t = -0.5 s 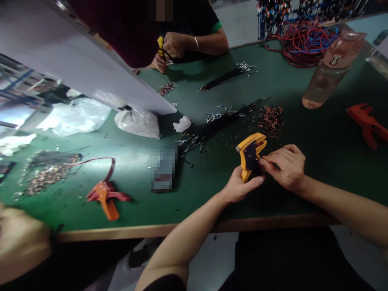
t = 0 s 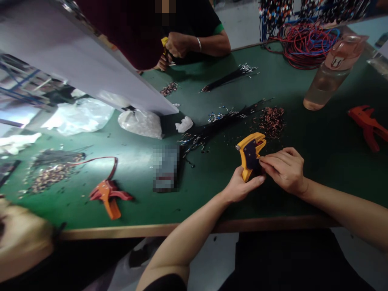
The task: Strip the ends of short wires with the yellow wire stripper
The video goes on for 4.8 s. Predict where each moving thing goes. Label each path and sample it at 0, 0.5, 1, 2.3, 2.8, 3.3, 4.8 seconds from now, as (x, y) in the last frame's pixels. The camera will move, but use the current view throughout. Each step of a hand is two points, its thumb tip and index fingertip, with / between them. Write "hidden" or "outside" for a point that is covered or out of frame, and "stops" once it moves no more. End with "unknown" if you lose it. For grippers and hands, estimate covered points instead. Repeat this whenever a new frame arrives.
yellow wire stripper: (250, 153) (251, 155) (251, 155) (219, 135) (188, 131) stops
left hand: (267, 179)/(264, 171) (267, 178)/(263, 172) (264, 174)/(256, 180) (226, 151)/(221, 138) (206, 141)/(201, 136) stops
right hand: (261, 161)/(258, 161) (263, 159)/(261, 162) (261, 162)/(260, 165) (264, 158)/(258, 152) (249, 156)/(243, 147) (227, 152)/(221, 145) (244, 143)/(238, 137)

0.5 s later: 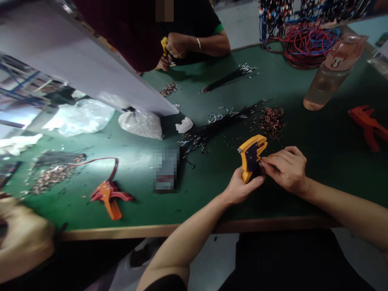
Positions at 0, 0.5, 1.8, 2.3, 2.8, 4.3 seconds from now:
yellow wire stripper: (252, 155) (252, 156) (219, 136) (189, 132) stops
left hand: (267, 179)/(263, 173) (264, 175)/(256, 180) (227, 151)/(221, 139) (206, 142)/(201, 136) stops
right hand: (263, 160)/(261, 163) (261, 162)/(260, 165) (264, 158)/(258, 152) (249, 157)/(243, 147) (227, 152)/(221, 145) (244, 143)/(238, 137)

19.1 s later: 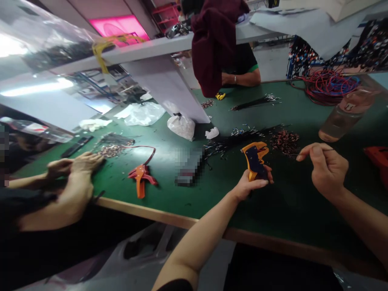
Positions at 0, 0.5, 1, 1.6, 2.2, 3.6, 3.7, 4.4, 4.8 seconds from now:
yellow wire stripper: (255, 158) (259, 165) (261, 168) (262, 171) (248, 157) (253, 159) stops
long thin black wire: (330, 150) (334, 138) (329, 137) (329, 137) (328, 136) (312, 184) (312, 184) (310, 183) (308, 183)
left hand: (268, 184)/(270, 171) (269, 193)/(275, 177) (271, 194)/(274, 183) (274, 189)/(267, 189) (264, 179)/(263, 175) (270, 182)/(268, 172) (271, 181)/(269, 172) (271, 177)/(265, 176) (271, 176)/(263, 181)
right hand: (312, 146)/(299, 155) (308, 137)/(299, 150) (302, 138)/(299, 150) (303, 137)/(299, 150) (306, 136)/(299, 149) (278, 172)/(274, 176) stops

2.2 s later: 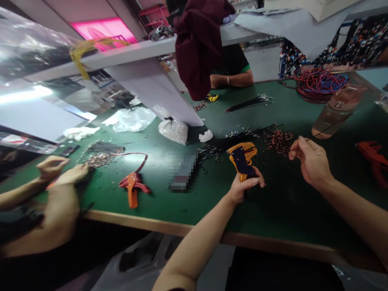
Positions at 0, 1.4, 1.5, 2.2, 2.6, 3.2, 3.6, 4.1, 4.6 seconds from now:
yellow wire stripper: (242, 158) (247, 160) (248, 160) (248, 160) (250, 162) (242, 156) (254, 164) (256, 167) (257, 168)
long thin black wire: (319, 134) (305, 183) (305, 183) (303, 182) (302, 182) (309, 162) (314, 140) (309, 137) (305, 139)
left hand: (259, 181)/(258, 176) (265, 183)/(264, 172) (266, 182)/(264, 172) (266, 177)/(261, 177) (266, 176)/(259, 182) (262, 175)/(259, 169) (268, 190)/(269, 176) (269, 193)/(269, 180) (270, 192)/(266, 186)
right hand: (298, 135)/(292, 148) (273, 173)/(269, 177) (273, 173)/(268, 177) (272, 173)/(268, 178) (272, 173)/(266, 178) (282, 159)/(275, 168) (288, 142)/(283, 153) stops

